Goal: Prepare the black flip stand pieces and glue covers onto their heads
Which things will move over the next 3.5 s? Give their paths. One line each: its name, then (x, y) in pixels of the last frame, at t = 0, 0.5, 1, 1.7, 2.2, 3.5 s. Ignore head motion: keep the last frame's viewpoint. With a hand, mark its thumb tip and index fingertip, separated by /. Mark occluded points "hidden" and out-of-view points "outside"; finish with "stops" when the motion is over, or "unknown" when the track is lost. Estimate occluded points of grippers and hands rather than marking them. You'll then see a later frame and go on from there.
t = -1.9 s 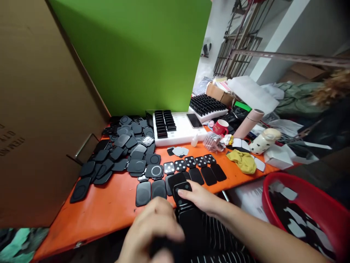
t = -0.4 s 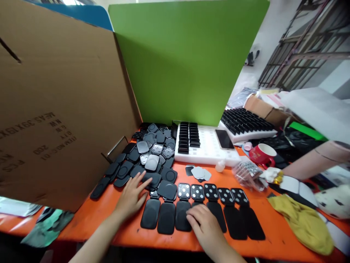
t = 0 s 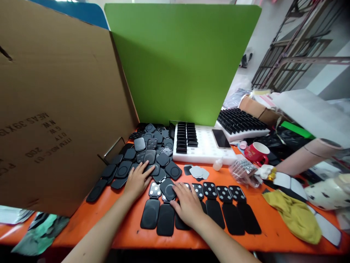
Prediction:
left hand: (151, 176)/(155, 167) (151, 175)/(155, 163) (148, 177)/(153, 166) (156, 151)/(148, 143) unknown
right hand: (172, 201)/(171, 187) (169, 188)/(168, 175) (167, 182)/(164, 173) (219, 223)/(216, 209) (229, 239)/(222, 229) (221, 207)/(214, 219)

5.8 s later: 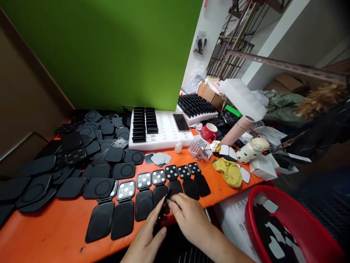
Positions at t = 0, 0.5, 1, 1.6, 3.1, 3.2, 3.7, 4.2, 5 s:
black flip stand piece with dotted head: (162, 210) (155, 220) (156, 217) (147, 218) (157, 212) (157, 213) (158, 223) (170, 246) (165, 231)
slim metal tool: (208, 215) (208, 215) (208, 215) (208, 215) (208, 215) (208, 215) (208, 215) (184, 243) hidden
left hand: (165, 225)/(164, 200) (150, 249)/(155, 213) (151, 250)/(156, 214) (152, 232)/(149, 205) (159, 225)/(155, 199) (160, 226)/(155, 201) (162, 231)/(162, 210) (157, 259)/(176, 228) (154, 245)/(165, 216)
right hand: (171, 204)/(170, 211) (154, 225)/(164, 227) (155, 224)/(160, 226) (155, 214)/(153, 223) (155, 226)/(160, 228) (155, 228)/(160, 231) (170, 206)/(169, 221) (176, 223)/(175, 236) (170, 224)/(167, 236)

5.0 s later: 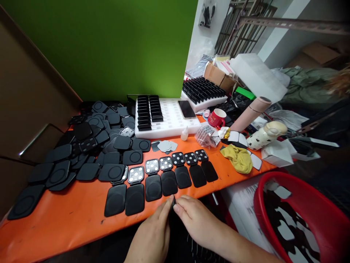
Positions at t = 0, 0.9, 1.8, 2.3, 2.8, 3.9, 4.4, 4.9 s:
black flip stand piece with dotted head: (172, 210) (162, 206) (179, 196) (219, 162) stops
slim metal tool: hidden (178, 217) (198, 205) (217, 197) (217, 197) (216, 199) (224, 215) hidden
left hand: (163, 221)/(173, 198) (165, 199)/(166, 211) (181, 188)/(182, 184) (190, 199)/(193, 191) (186, 201)/(191, 193) (186, 201)/(191, 194) (187, 202)/(194, 196) (196, 207)/(204, 188)
right hand: (177, 205)/(174, 214) (173, 202)/(169, 216) (190, 206)/(198, 213) (222, 163)/(229, 166) (229, 188)/(224, 192) (215, 202)/(216, 211) (216, 183)/(212, 184) (186, 130)/(181, 132)

